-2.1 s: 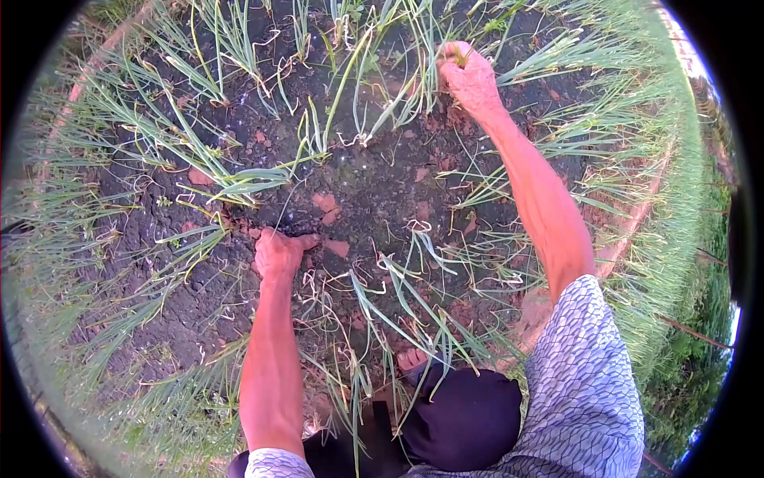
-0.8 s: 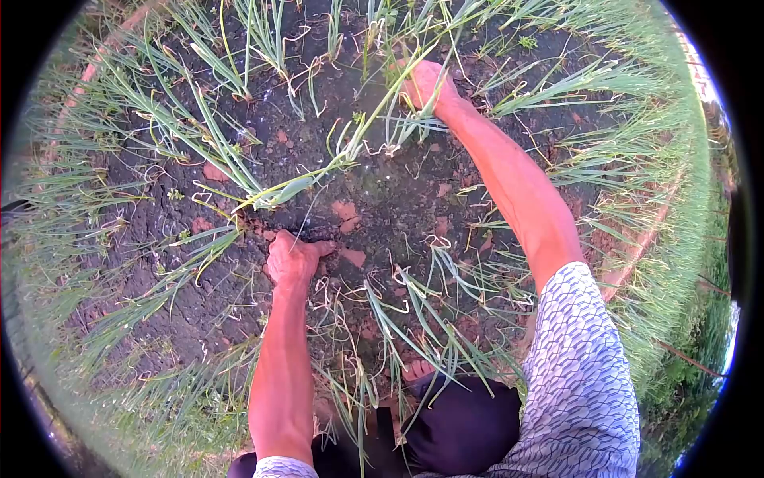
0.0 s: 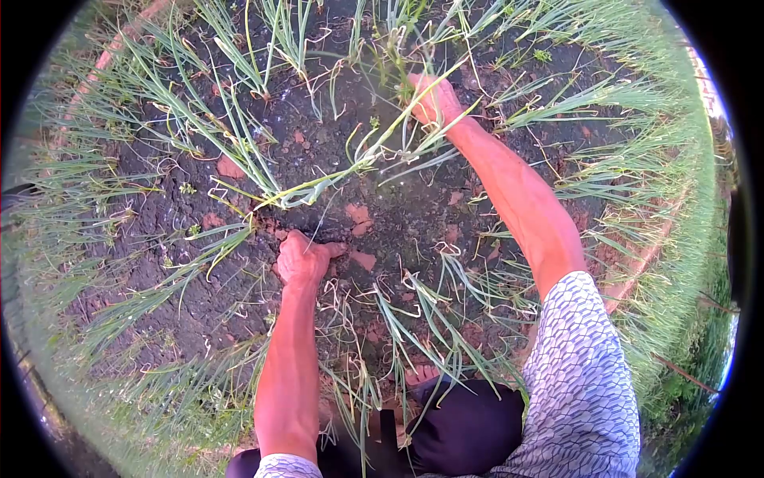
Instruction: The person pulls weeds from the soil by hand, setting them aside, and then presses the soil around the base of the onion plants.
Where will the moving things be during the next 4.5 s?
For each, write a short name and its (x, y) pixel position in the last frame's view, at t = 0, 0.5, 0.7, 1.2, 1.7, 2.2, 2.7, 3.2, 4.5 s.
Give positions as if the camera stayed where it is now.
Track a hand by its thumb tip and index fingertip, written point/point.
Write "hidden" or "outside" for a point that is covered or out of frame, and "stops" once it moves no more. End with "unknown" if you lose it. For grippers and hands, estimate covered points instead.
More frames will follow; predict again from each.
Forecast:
bunch of grassy green weeds: (401, 79) (381, 78) (411, 61) (376, 82) (239, 143) (223, 174) (168, 197) (170, 218) (157, 279)
left hand: (342, 249)/(309, 247) (342, 250)/(308, 247) (341, 250)/(307, 247) (339, 250)/(305, 247) (334, 249)/(306, 250) (335, 249)/(298, 244) (332, 248)/(298, 240) (321, 248)/(306, 239) (330, 232)/(313, 220)
right hand: (403, 97)/(405, 87) (380, 83)/(390, 74) (389, 85)/(398, 88) (367, 104)/(371, 99) (260, 145)/(253, 137) (243, 173)/(233, 166) (175, 201)/(184, 191) (187, 231)/(187, 222) (164, 258)/(163, 260)

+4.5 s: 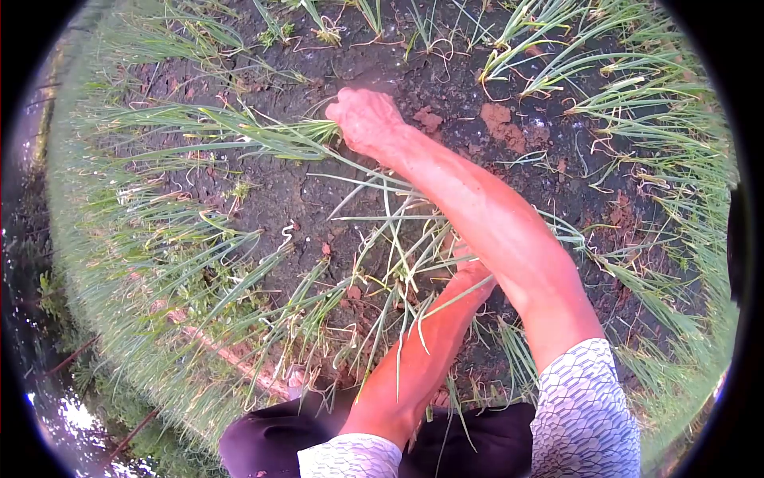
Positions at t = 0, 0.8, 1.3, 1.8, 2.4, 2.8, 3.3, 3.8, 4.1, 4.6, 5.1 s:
bunch of grassy green weeds: (314, 129) (386, 51) (627, 151) hidden hidden hidden hidden hidden hidden hidden hidden
left hand: (507, 250)/(499, 226) (504, 254)/(490, 234) (514, 274)/(489, 246) (509, 273)/(483, 240) (492, 259)/(479, 212) (489, 257)/(480, 214) (446, 349)/(441, 308) (569, 334)/(571, 306) (564, 304)/(557, 287) (545, 285)/(543, 263) (557, 313)/(567, 288)
right hand: (348, 118)/(343, 118) (407, 73)/(410, 66) (618, 186)/(614, 171) outside outside outside (516, 428)/(518, 422) (515, 424)/(520, 418) (498, 448)/(505, 445) outside outside/(550, 473)

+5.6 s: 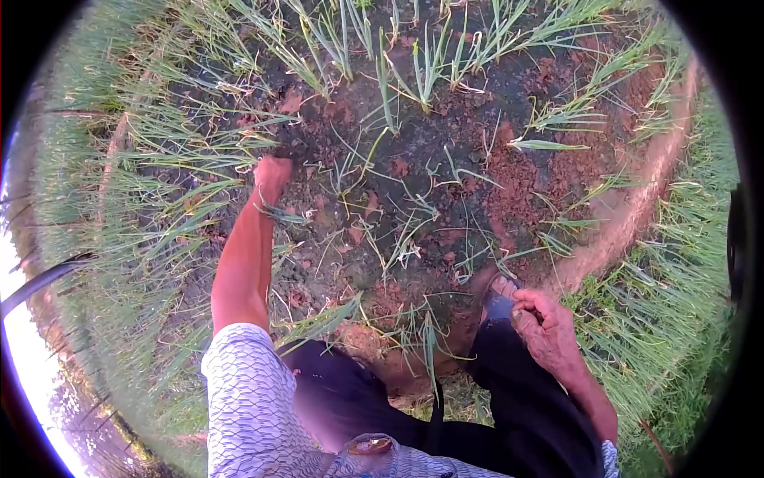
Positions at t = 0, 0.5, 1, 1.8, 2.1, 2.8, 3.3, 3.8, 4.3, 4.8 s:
bunch of leafy green weeds: hidden (363, 2) (363, 2) (363, 2) (359, 3) (320, 27) (296, 35) (266, 54) (268, 54) (272, 74)
left hand: (283, 164)/(277, 167) (259, 180)/(253, 192) (258, 170)/(249, 186) (251, 174)/(248, 189) (255, 169)/(249, 193) (262, 180)/(250, 199) (262, 172)/(254, 193) (260, 168)/(251, 185) (262, 172)/(251, 185) (262, 168)/(246, 189)
right hand: (520, 314)/(520, 295) (536, 232)/(532, 215) (428, 15)/(429, 15) (375, 8)/outside (360, 5)/(363, 3) (318, 36)/(323, 32) (296, 44)/(300, 40) (267, 57)/(272, 52) (276, 52)/(273, 50) (273, 77)/(270, 75)

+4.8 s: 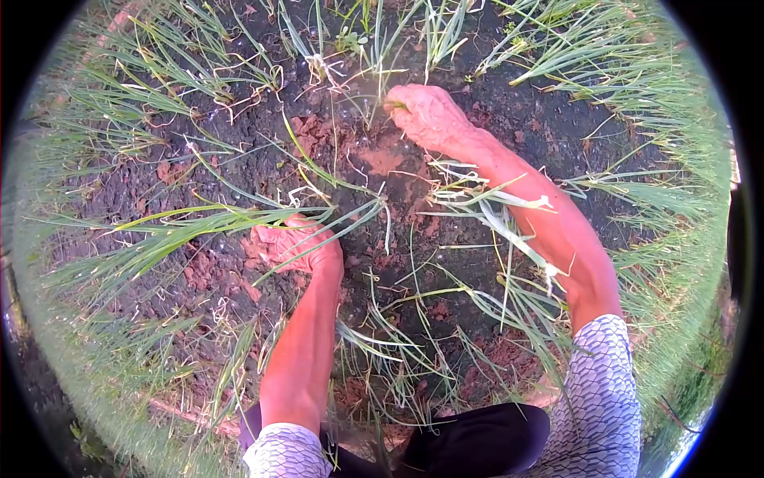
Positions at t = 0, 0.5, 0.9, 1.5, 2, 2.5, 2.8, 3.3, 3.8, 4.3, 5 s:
bunch of leafy green weeds: (395, 106) (392, 48) (395, 31) (364, 30) (343, 47) (394, 22) (501, 87) (478, 59) (508, 21) (505, 22) (514, 23)
left hand: (292, 212)/(258, 222) (288, 217)/(265, 224) (289, 215)/(261, 225) (288, 214)/(261, 224) (281, 214)/(264, 219) (284, 224)/(262, 228) (285, 213)/(257, 222) (287, 214)/(256, 225) (275, 218)/(261, 216) (282, 210)/(255, 227) (282, 215)/(259, 226)
right hand: (395, 114)/(391, 104) (395, 55)/(391, 45) (396, 30)/(405, 26) (368, 36)/(374, 22) (345, 57)/(339, 39) (373, 40)/(378, 41) (489, 98)/(485, 93) (493, 64)/(496, 59) (523, 39)/(525, 35) (516, 38)/(516, 35) (521, 33)/(524, 28)

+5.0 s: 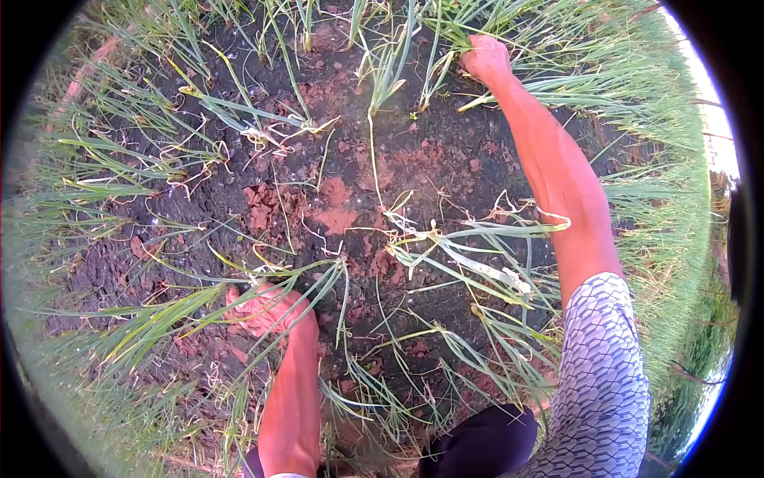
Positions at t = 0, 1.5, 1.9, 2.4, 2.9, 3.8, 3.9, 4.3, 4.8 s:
bunch of leafy green weeds: (457, 41) (415, 90) (540, 121) (530, 102) (502, 81) (509, 74) (528, 79) (513, 135) (395, 117)
left hand: (252, 283)/(233, 295) (256, 285)/(232, 294) (252, 280)/(233, 294) (252, 282)/(227, 299) (252, 281)/(226, 295) (255, 289)/(232, 297) (255, 284)/(232, 293) (255, 295)/(235, 297) (248, 299)/(226, 301)
right hand: (466, 49)/(468, 43) (438, 112)/(437, 108) (521, 130)/(523, 127) (521, 107)/(526, 104) (499, 87)/(497, 78) (499, 81)/(502, 72) (511, 82)/(514, 76) (477, 141)/(478, 130) (420, 125)/(419, 121)

